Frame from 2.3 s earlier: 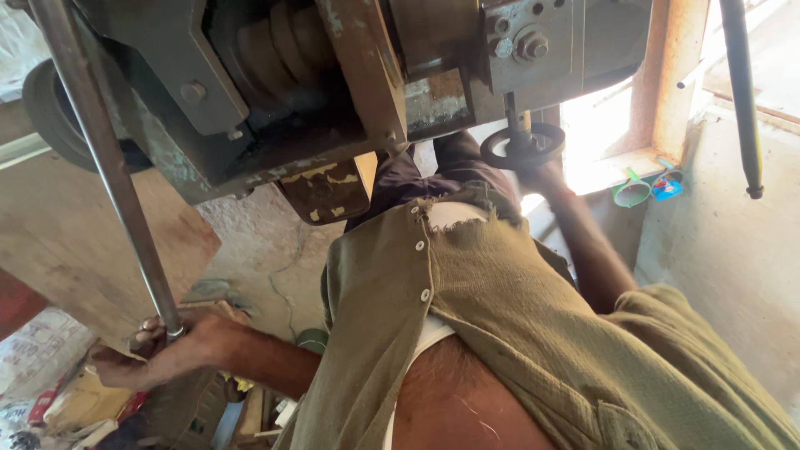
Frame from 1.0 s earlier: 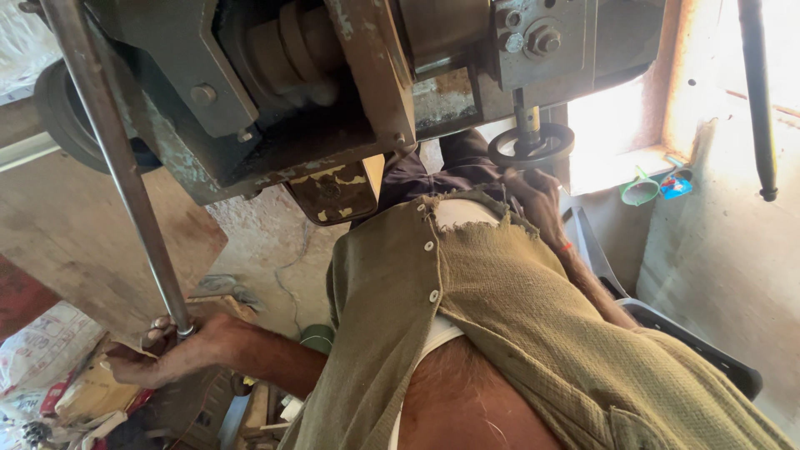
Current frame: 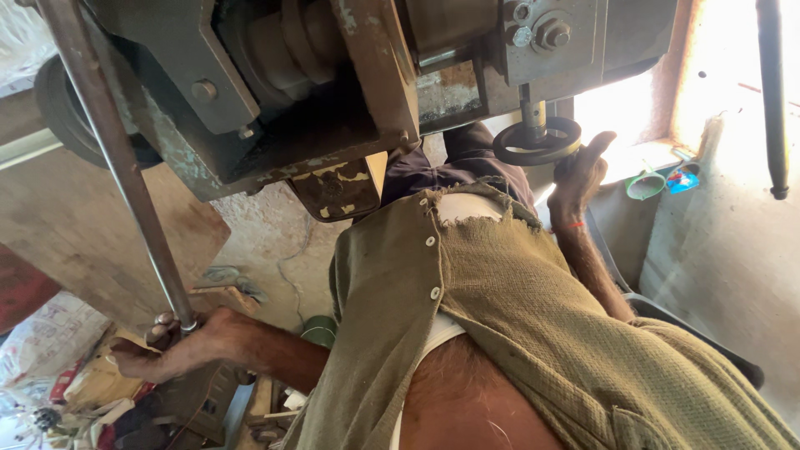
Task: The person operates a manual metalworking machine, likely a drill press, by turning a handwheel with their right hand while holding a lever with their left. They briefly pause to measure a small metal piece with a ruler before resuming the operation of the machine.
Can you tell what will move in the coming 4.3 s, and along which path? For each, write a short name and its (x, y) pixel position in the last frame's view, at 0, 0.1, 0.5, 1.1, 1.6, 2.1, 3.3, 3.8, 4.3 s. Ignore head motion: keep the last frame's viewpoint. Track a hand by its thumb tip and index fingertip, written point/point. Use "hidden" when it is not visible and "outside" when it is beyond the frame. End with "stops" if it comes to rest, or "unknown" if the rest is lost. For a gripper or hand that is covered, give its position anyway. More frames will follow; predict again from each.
left hand: (120, 360)/(110, 339) (122, 362)/(111, 343) (125, 362)/(113, 346) (123, 362)/(116, 339) (121, 356)/(128, 333) (118, 360)/(114, 337) (120, 359)/(124, 333) (117, 359)/(121, 335) (126, 359)/(116, 336)
right hand: (615, 142)/(568, 170) (619, 138)/(573, 166) (620, 128)/(573, 161) (617, 122)/(574, 156) (573, 140)/(554, 172) (535, 172)/(524, 177) (547, 168)/(535, 157) (569, 143)/(542, 163) (614, 128)/(572, 166)

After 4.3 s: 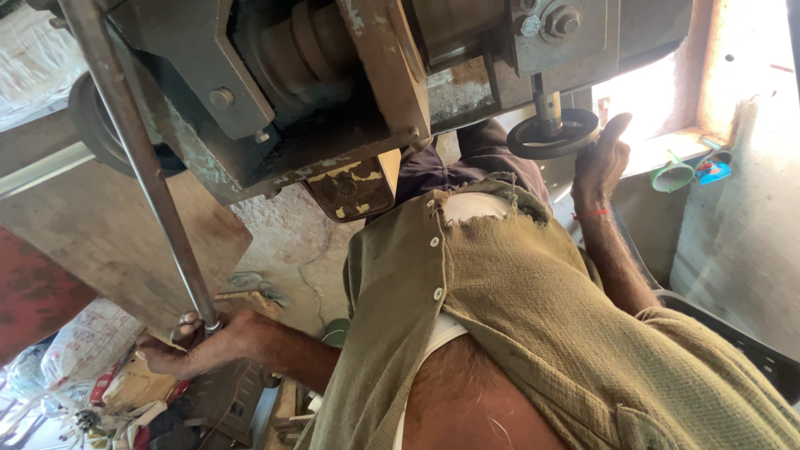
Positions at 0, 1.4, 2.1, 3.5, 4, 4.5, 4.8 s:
black handwheel: (552, 132) (545, 134) (544, 137) (514, 146) stops
long steel lever with knob: (146, 167) (129, 165) (138, 164) (144, 202) (147, 200) (151, 199) (150, 211)
small shiny metal ring: hidden hidden hidden (434, 17) (472, 3) outside outside
left hand: (151, 354)/(142, 332) (136, 358)/(139, 340) (165, 340)/(168, 313) (193, 325)/(202, 307) (199, 322)/(206, 307) (200, 322)/(210, 304) (196, 334)/(215, 321)
right hand: (631, 120)/(588, 160) (515, 138)/(516, 137) (564, 144)/(566, 127) outside unknown

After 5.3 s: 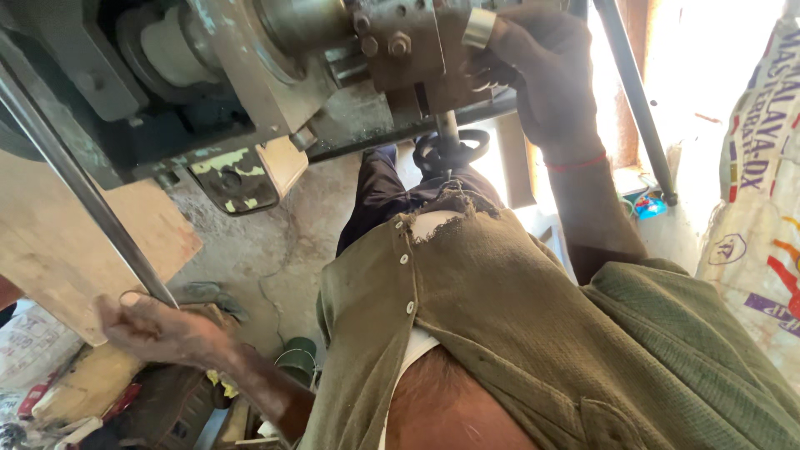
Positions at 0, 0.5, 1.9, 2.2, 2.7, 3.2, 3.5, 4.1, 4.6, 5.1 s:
long steel lever with knob: (78, 181) (20, 273) stops
small shiny metal ring: (479, 27) (405, 213) (394, 229) (417, 230) (390, 199) (358, 168) (349, 170) (301, 188) (278, 186) (342, 192)
steel ruler: hidden hidden hidden hidden outside (598, 62) (521, 93) (367, 155) (367, 177) (394, 205)
left hand: (132, 306)/(105, 302) (403, 242)/(392, 187) (374, 239)/(401, 210) (422, 252)/(407, 202) (385, 217)/(397, 176) (358, 193)/(363, 134) (339, 195)/(351, 142) (294, 210)/(287, 152) (260, 207)/(277, 160) (316, 221)/(333, 145)
right hand: (496, 28)/(485, 24) (423, 209)/(417, 204) outside outside (565, 66)/(559, 60) (639, 149)/(626, 153) (654, 169)/(645, 167) (424, 191)/(428, 166) (418, 194)/(423, 177) (425, 214)/(425, 194)

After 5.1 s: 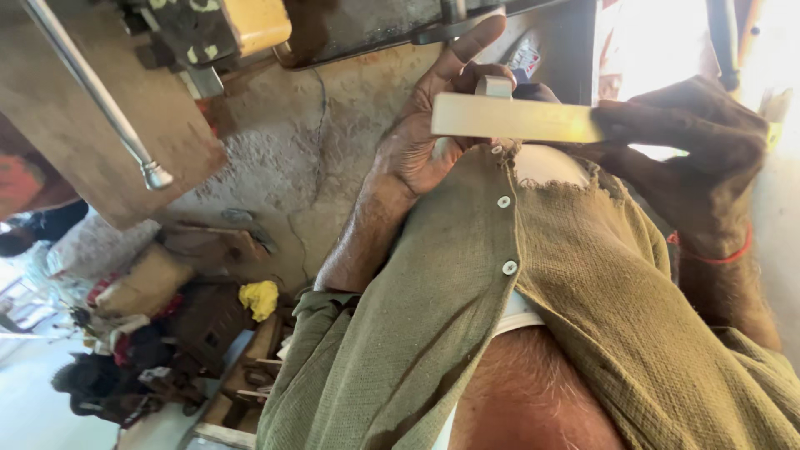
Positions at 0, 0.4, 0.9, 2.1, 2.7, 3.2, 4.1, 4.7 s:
small shiny metal ring: (494, 89) (525, 112) (529, 126) (546, 136) (558, 143) (566, 149) (567, 150) (558, 152)
steel ruler: (550, 121) (590, 146) (592, 160) (594, 171) (602, 178) (614, 180) stops
left hand: (460, 115)/(491, 26) (494, 121)/(540, 74) (485, 130)/(549, 100) (499, 132)/(558, 122) (523, 146)/(566, 143) (542, 145)/(575, 98) (554, 142)/(565, 89) (561, 148)/(554, 91)
right hand: (585, 141)/(608, 110) (584, 168)/(611, 125) (585, 184)/(615, 143) (581, 194)/(614, 156) (594, 202)/(623, 162) (610, 206)/(635, 166) (615, 209)/(636, 167) (617, 206)/(637, 162)

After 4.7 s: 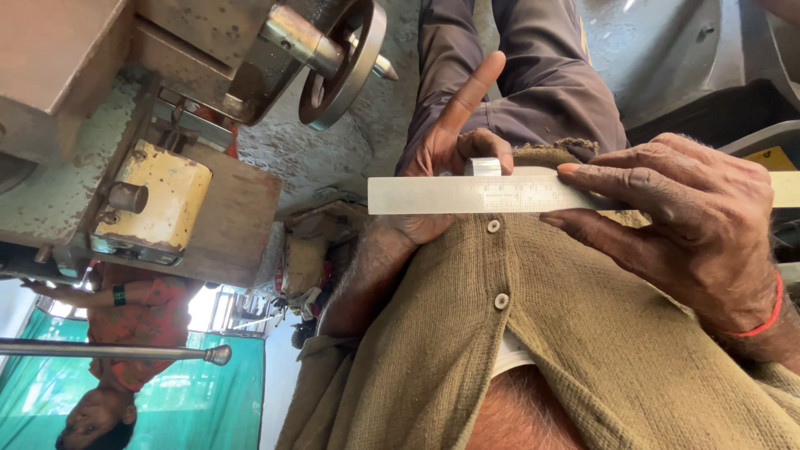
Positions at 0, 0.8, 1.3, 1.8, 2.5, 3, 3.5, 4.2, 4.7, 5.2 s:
left hand: (460, 190)/(486, 66) (449, 173)/(491, 63) (445, 168)/(492, 64) (453, 178)/(494, 67) (449, 175)/(494, 69) (447, 182)/(489, 70) (443, 182)/(484, 76) (429, 169)/(490, 75) (434, 175)/(490, 72) (450, 170)/(494, 67)

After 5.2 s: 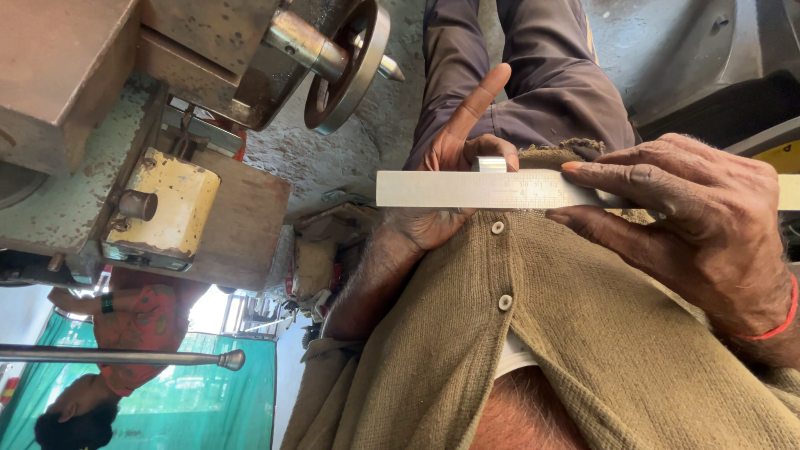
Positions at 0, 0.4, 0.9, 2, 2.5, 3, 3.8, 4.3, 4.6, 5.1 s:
long steel lever with knob: (115, 356) (115, 356) (115, 356) (115, 356) (115, 356) (115, 356) (115, 356) (115, 356) (172, 193) (226, 113)
small shiny metal ring: (491, 164) (492, 163) (492, 166) (489, 166) (435, 65) outside hidden hidden hidden hidden
steel ruler: (562, 190) (562, 190) (560, 194) (559, 187) outside hidden hidden outside stops
left hand: (452, 172)/(494, 70) (442, 164)/(500, 74) (445, 169)/(499, 74) (448, 176)/(495, 84) (420, 66)/(434, 55) outside (452, 89)/(437, 89) (299, 144)/(266, 140) (340, 135)/(312, 139) (336, 163)/(322, 149)
right hand: (568, 229)/(581, 174) (567, 226)/(583, 173) (567, 231)/(583, 176) (571, 225)/(583, 176) outside outside outside outside outside unknown

